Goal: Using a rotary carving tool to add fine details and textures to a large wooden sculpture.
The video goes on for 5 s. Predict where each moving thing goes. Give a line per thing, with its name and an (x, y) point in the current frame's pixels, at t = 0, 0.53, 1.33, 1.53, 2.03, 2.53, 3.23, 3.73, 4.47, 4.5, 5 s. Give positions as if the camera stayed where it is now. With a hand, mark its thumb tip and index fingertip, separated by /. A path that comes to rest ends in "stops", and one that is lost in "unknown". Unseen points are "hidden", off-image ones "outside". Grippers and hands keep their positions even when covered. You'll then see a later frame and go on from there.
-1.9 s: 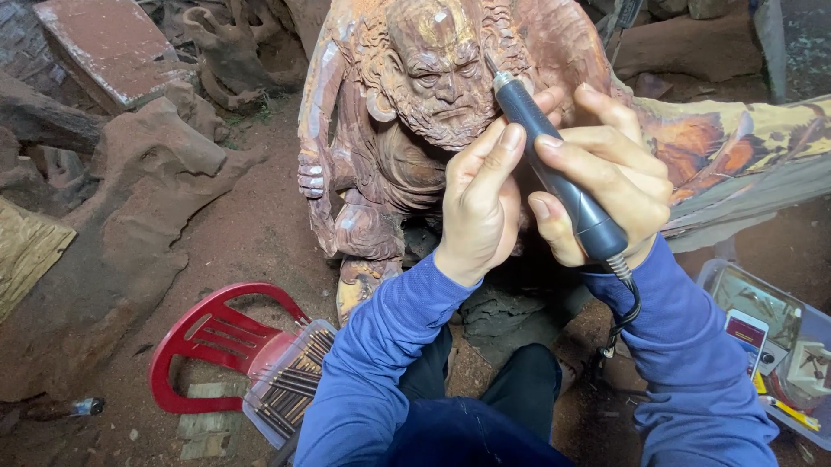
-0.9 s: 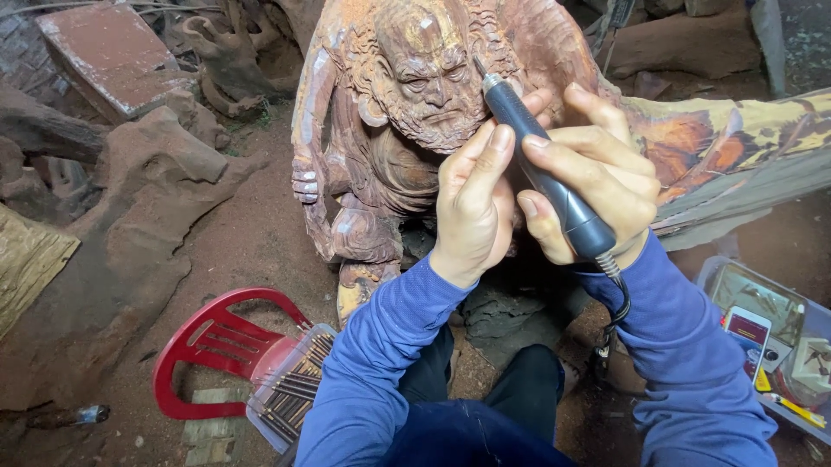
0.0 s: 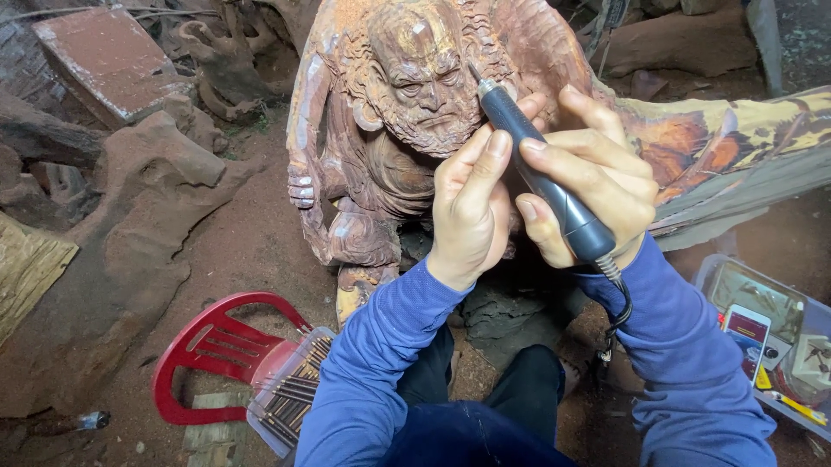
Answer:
black corded rotary carving tool: (547, 173) (547, 176) (545, 172) (542, 171) (540, 172) (485, 275) (381, 201) (716, 105) (708, 23) (706, 26) (703, 31)
left hand: (503, 136)/(526, 103) (504, 140)/(527, 105) (501, 138)/(526, 105) (499, 138)/(525, 105) (497, 136)/(523, 105) (455, 247)/(501, 217) (361, 151)/(404, 152) (416, 354)/(397, 381) (424, 399)/(403, 410) stops
right hand: (528, 197)/(527, 147) (527, 201)/(525, 151) (525, 197)/(526, 150) (522, 196)/(524, 148) (520, 197)/(522, 149) (465, 316)/(476, 271) (354, 222)/(354, 175) (679, 153)/(724, 96) (674, 30)/outside (674, 30)/outside (671, 39)/(687, 2)

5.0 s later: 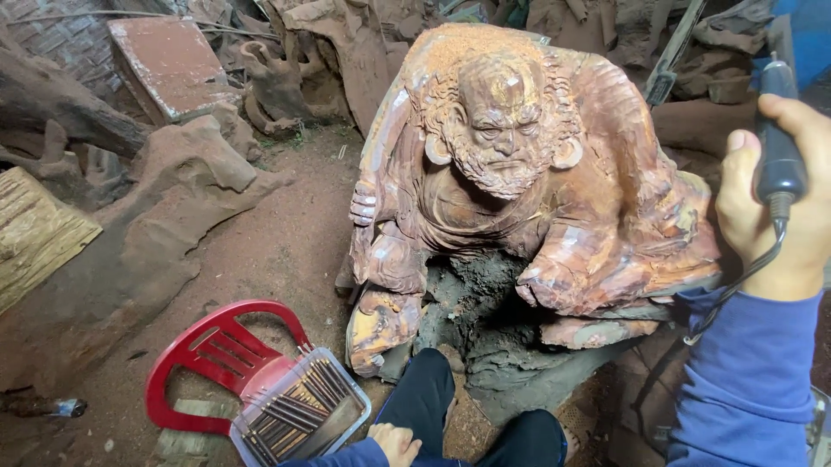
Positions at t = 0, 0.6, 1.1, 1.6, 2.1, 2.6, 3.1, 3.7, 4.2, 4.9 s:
black corded rotary carving tool: (779, 132) (795, 240) (493, 291) (497, 284) (501, 289) (505, 292) (503, 298) (496, 290) stops
left hand: (425, 442)/(399, 451) (449, 366)/(448, 374) (468, 245)/(505, 236) (479, 235)/(509, 234) (486, 239)/(514, 236) (488, 246)/(517, 238) (482, 234)/(515, 236) (479, 226)/(516, 232) (484, 231)/(517, 233) (485, 230)/(516, 233)
right hand: (746, 135)/(765, 104) (772, 176)/(757, 187) (472, 319)/(475, 294) (475, 312)/(476, 286) (481, 313)/(478, 289) (482, 323)/(484, 294) (464, 308)/(483, 264) (467, 290)/(478, 252) stops

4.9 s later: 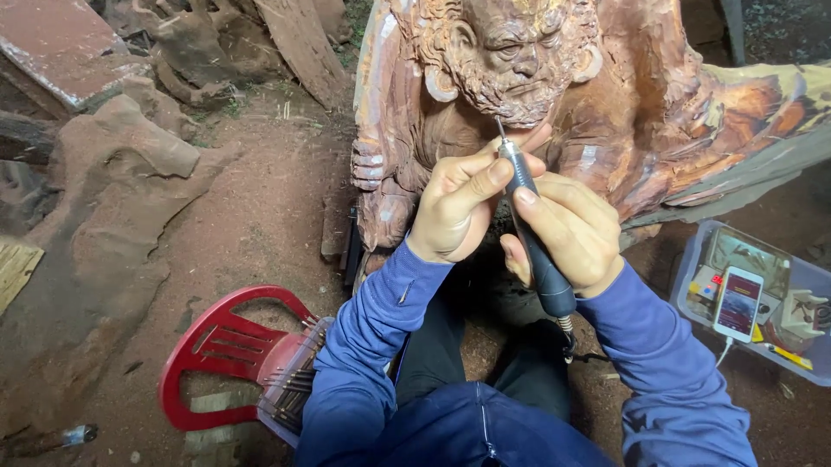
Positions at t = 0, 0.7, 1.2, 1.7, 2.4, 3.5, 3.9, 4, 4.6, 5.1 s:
black corded rotary carving tool: (534, 230) (542, 236) (536, 232) (544, 235) (548, 234) (545, 234) (537, 228) (534, 225) (518, 219) (530, 227)
left hand: (507, 165)/(540, 162) (516, 174)/(545, 169) (510, 169)/(541, 165) (518, 172)/(547, 167) (521, 172)/(549, 166) (517, 170)/(545, 164) (509, 164)/(541, 163) (504, 162)/(538, 161) (481, 147)/(523, 148) (501, 159)/(538, 157)
right hand: (506, 238)/(514, 192) (511, 247)/(523, 199) (506, 241)/(517, 194) (514, 244)/(524, 197) (517, 241)/(528, 194) (512, 243)/(523, 195) (504, 241)/(512, 189) (500, 237)/(505, 188) (486, 225)/(481, 176) (499, 233)/(501, 187)

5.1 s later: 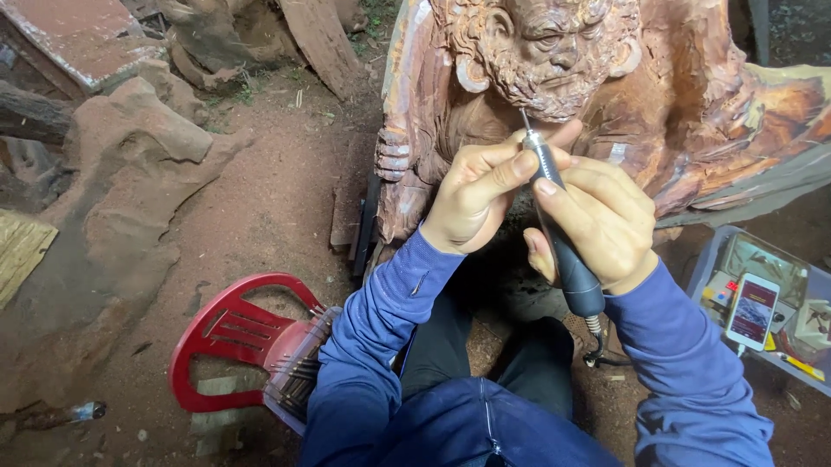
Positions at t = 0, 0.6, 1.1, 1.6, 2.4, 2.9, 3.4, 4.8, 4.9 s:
black corded rotary carving tool: (560, 226) (560, 222) (563, 226) (552, 217) (539, 218) (534, 209) (524, 204) (555, 228) (548, 219)
left hand: (532, 155)/(571, 155) (531, 153)/(568, 159) (532, 154)/(567, 159) (522, 143)/(563, 146) (514, 138)/(554, 141) (504, 135)/(548, 135) (495, 131)/(537, 130) (520, 156)/(564, 154) (514, 141)/(558, 142)
right hand: (526, 231)/(531, 184) (528, 225)/(530, 178) (530, 227)/(531, 181) (520, 220)/(520, 175) (505, 220)/(509, 175) (503, 213)/(505, 166) (495, 206)/(496, 164) (516, 221)/(525, 181) (510, 215)/(515, 170)

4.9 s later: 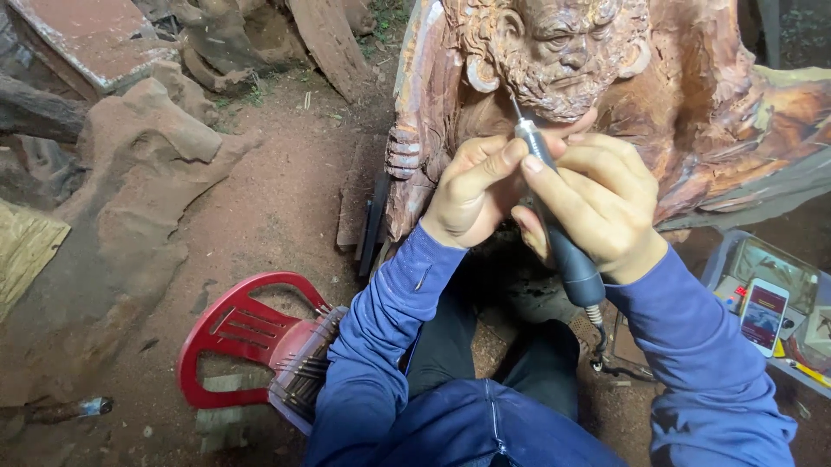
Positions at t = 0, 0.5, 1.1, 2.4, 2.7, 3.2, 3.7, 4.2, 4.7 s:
black corded rotary carving tool: (556, 215) (561, 218) (603, 242) (588, 234) (594, 238) (593, 236) (592, 236) (593, 236) (585, 231)
left hand: (523, 138)/(566, 139) (523, 145)/(559, 146) (568, 181)/(601, 172) (550, 161)/(590, 164) (554, 168)/(593, 170) (553, 168)/(591, 169) (556, 167)/(593, 167) (559, 167)/(596, 168) (552, 163)/(591, 164)
right hand: (518, 211)/(524, 167) (519, 214)/(526, 163) (565, 245)/(577, 189) (555, 220)/(556, 176) (561, 227)/(561, 182) (557, 224)/(559, 180) (558, 223)/(560, 179) (559, 223)/(562, 180) (550, 219)/(555, 173)

